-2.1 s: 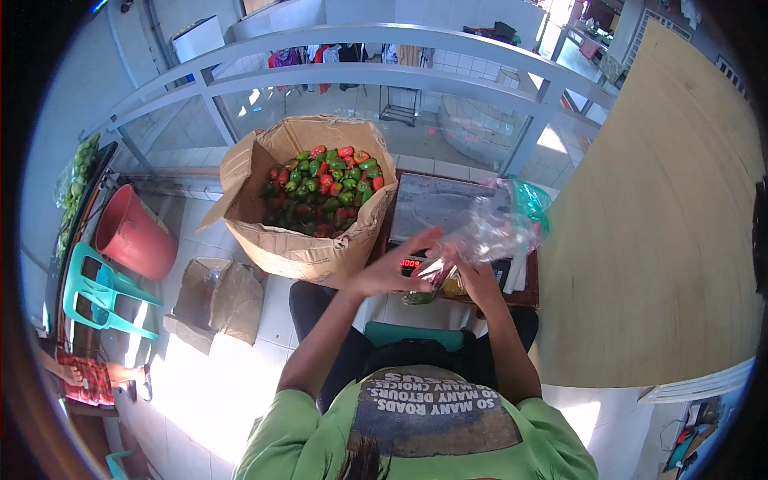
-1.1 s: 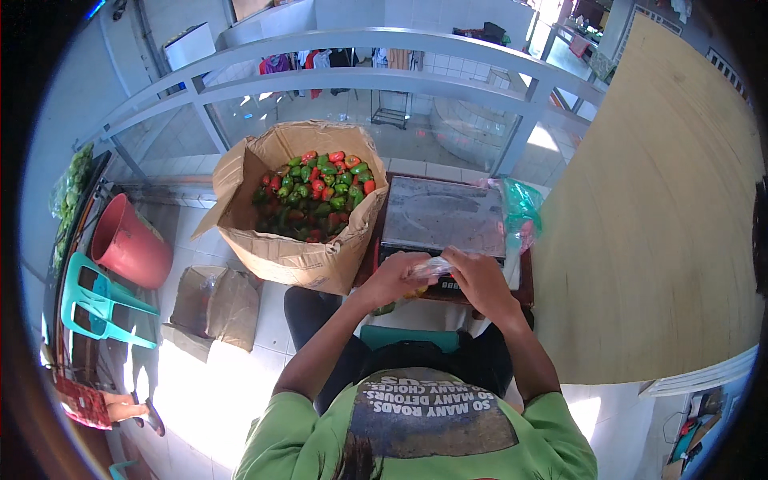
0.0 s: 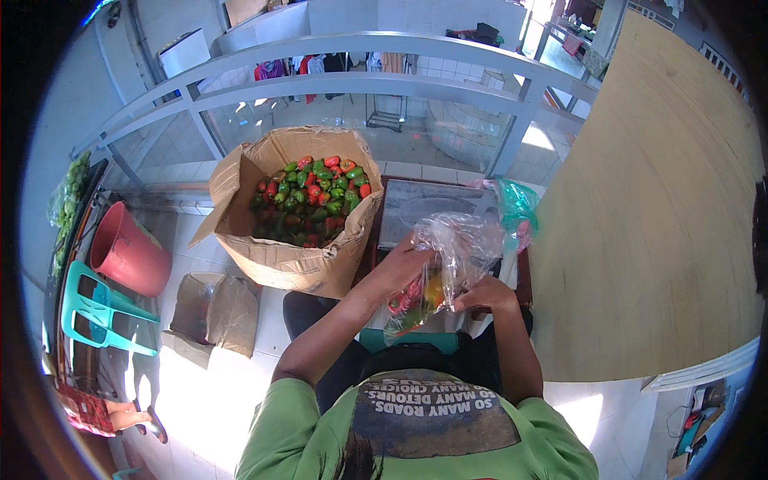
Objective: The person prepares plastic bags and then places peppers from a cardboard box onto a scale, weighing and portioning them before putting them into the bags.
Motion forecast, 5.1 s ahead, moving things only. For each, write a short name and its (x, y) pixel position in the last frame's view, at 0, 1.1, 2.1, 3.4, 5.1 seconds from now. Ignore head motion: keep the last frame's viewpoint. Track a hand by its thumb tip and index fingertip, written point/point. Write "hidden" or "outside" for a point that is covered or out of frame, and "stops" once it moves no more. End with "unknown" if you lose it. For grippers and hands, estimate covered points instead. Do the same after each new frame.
clear plastic bag filled with peppers: (430, 282) (427, 300) (417, 291) (462, 299) (465, 285)
left hand: (435, 258)/(447, 244) (437, 308)/(449, 286) (420, 273)/(424, 267) (463, 275)/(459, 268) (468, 257)/(462, 254)
right hand: (455, 303)/(435, 268) (437, 269)/(433, 252) (464, 284)/(467, 276) (478, 251)/(472, 252) (479, 279)/(474, 284)

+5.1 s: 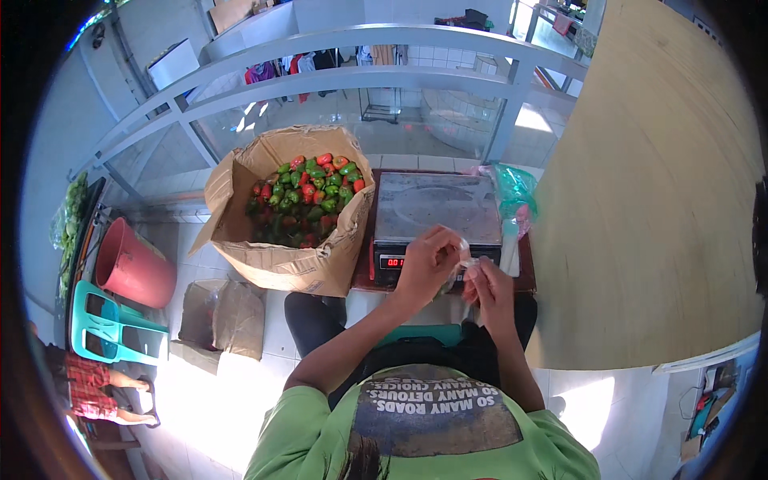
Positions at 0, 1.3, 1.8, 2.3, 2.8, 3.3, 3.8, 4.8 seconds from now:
clear plastic bag filled with peppers: (461, 276) (458, 264) (461, 263) (468, 275) (469, 288) (466, 295) (464, 295) (445, 307)
left hand: (462, 246)/(456, 244) (456, 258)/(451, 254) (457, 259)/(458, 249) (463, 271)/(469, 253) (462, 265)/(464, 256) (457, 262)/(456, 253) (469, 272)/(468, 261) (444, 245)/(448, 238)
right hand: (476, 269)/(470, 274) (472, 246)/(468, 258) (471, 249)/(470, 243) (475, 259)/(479, 255) (472, 267)/(474, 262) (472, 261)/(480, 253) (480, 259)/(483, 255) (468, 271)/(467, 266)

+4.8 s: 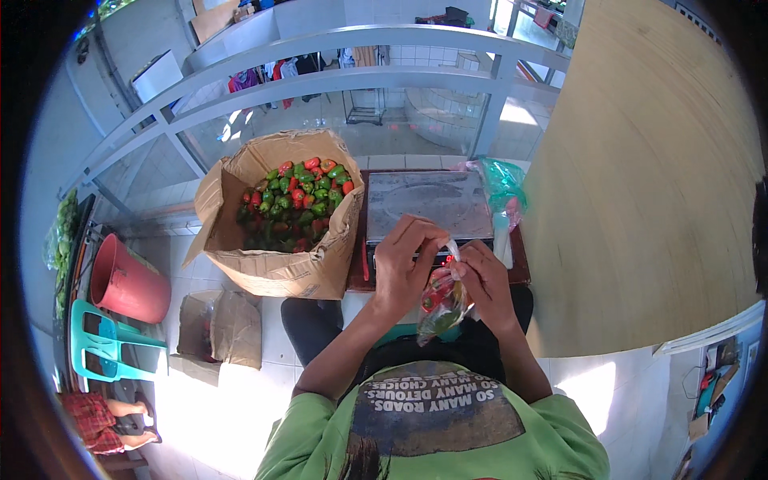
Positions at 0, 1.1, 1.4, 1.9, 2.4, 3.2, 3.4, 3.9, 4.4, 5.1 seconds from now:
empty clear plastic bag: hidden hidden hidden hidden hidden (504, 238) (506, 233) (511, 227) (509, 203) (413, 242)
left hand: (437, 241)/(440, 234) (315, 223)/(312, 226) (314, 222)/(311, 225) (315, 219)/(310, 223) (317, 218)/(309, 222) (316, 218)/(310, 225) (315, 217)/(308, 223) (316, 217)/(310, 223) (314, 220)/(310, 222) (419, 214)/(420, 208)
right hand: (462, 265)/(461, 261) (528, 422)/(527, 425) (528, 423)/(529, 425) (518, 292)/(519, 294) (501, 264)/(513, 260) (512, 249)/(515, 247) (514, 239)/(516, 236) (524, 202)/(527, 207) (519, 155)/(524, 167) (430, 237)/(432, 194)

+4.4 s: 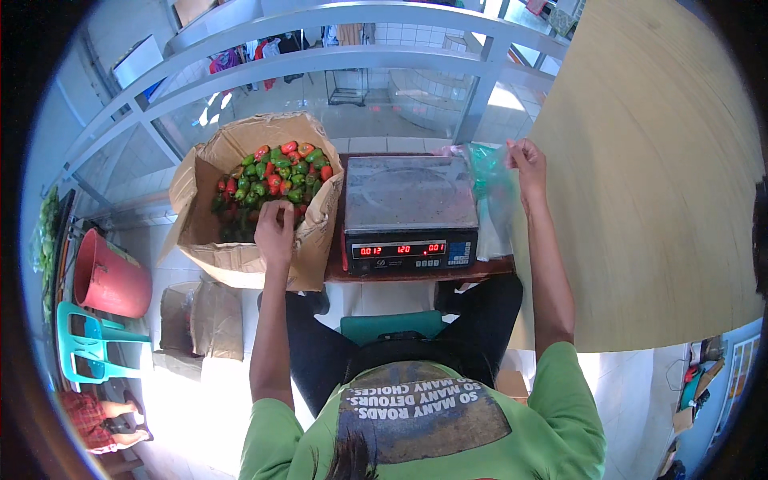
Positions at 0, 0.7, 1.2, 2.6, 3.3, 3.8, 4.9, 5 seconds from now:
empty clear plastic bag: (497, 192) (393, 233) (383, 244) (429, 256) (433, 261) (423, 253) (410, 297) (409, 302)
left hand: (290, 208)/(287, 210) (401, 204)/(402, 197) (358, 212)/(375, 202) (406, 217)/(404, 215) (387, 219)/(381, 233) (380, 221)/(380, 231) (413, 245)/(400, 253) (411, 245)/(394, 252)
right hand: (509, 142)/(514, 156) (412, 230)/(415, 182) (425, 225)/(407, 222) (438, 236)/(441, 235) (451, 238)/(455, 244) (466, 238)/(470, 247) (419, 269)/(416, 258) (414, 270)/(415, 266)

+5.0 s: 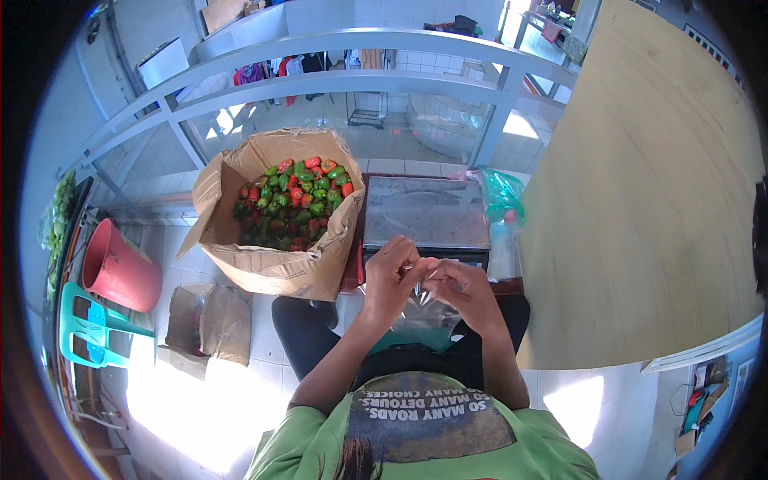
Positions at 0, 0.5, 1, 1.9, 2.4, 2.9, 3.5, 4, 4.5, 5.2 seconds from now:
empty clear plastic bag: (422, 312) (431, 305) (436, 285) (446, 294) (436, 293) (435, 274) (443, 264) (439, 266) (430, 287) (428, 295)
left hand: (427, 258)/(411, 265) (430, 262)/(425, 265) (407, 242)/(405, 243) (416, 254)/(416, 252) (394, 235)/(401, 245) (397, 237)/(394, 245) (405, 241)/(405, 250) (394, 233)/(398, 241) (426, 260)/(422, 242) (429, 262)/(422, 235)
right hand: (429, 282)/(429, 279) (438, 272)/(442, 273) (459, 265)/(462, 271) (481, 256)/(483, 269) (486, 253)/(484, 266) (476, 258)/(475, 264) (498, 247)/(491, 258) (493, 248)/(489, 261) (447, 269)/(444, 264) (454, 245)/(451, 249)

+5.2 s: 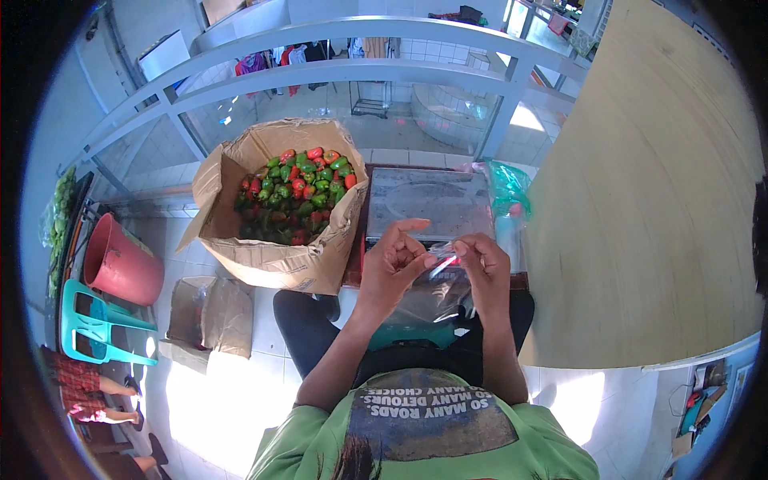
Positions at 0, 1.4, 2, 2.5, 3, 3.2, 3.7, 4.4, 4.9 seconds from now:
empty clear plastic bag: (432, 292) (429, 287) (431, 279) (435, 280) (440, 283) (440, 288) (429, 280) (429, 268) (433, 251)
left hand: (433, 258)/(427, 230) (419, 250)/(419, 246) (426, 249)/(421, 253) (432, 262)/(430, 259) (433, 264)/(429, 261) (428, 251)/(428, 251) (403, 240)/(402, 242) (390, 227)/(392, 223) (391, 228)/(389, 219)
right hand: (460, 241)/(457, 245) (445, 249)/(452, 252) (437, 262)/(446, 259) (443, 263)/(451, 261) (445, 265)/(448, 265) (450, 256)/(455, 259) (453, 256)/(454, 259) (480, 238)/(478, 248) (493, 230)/(485, 243)

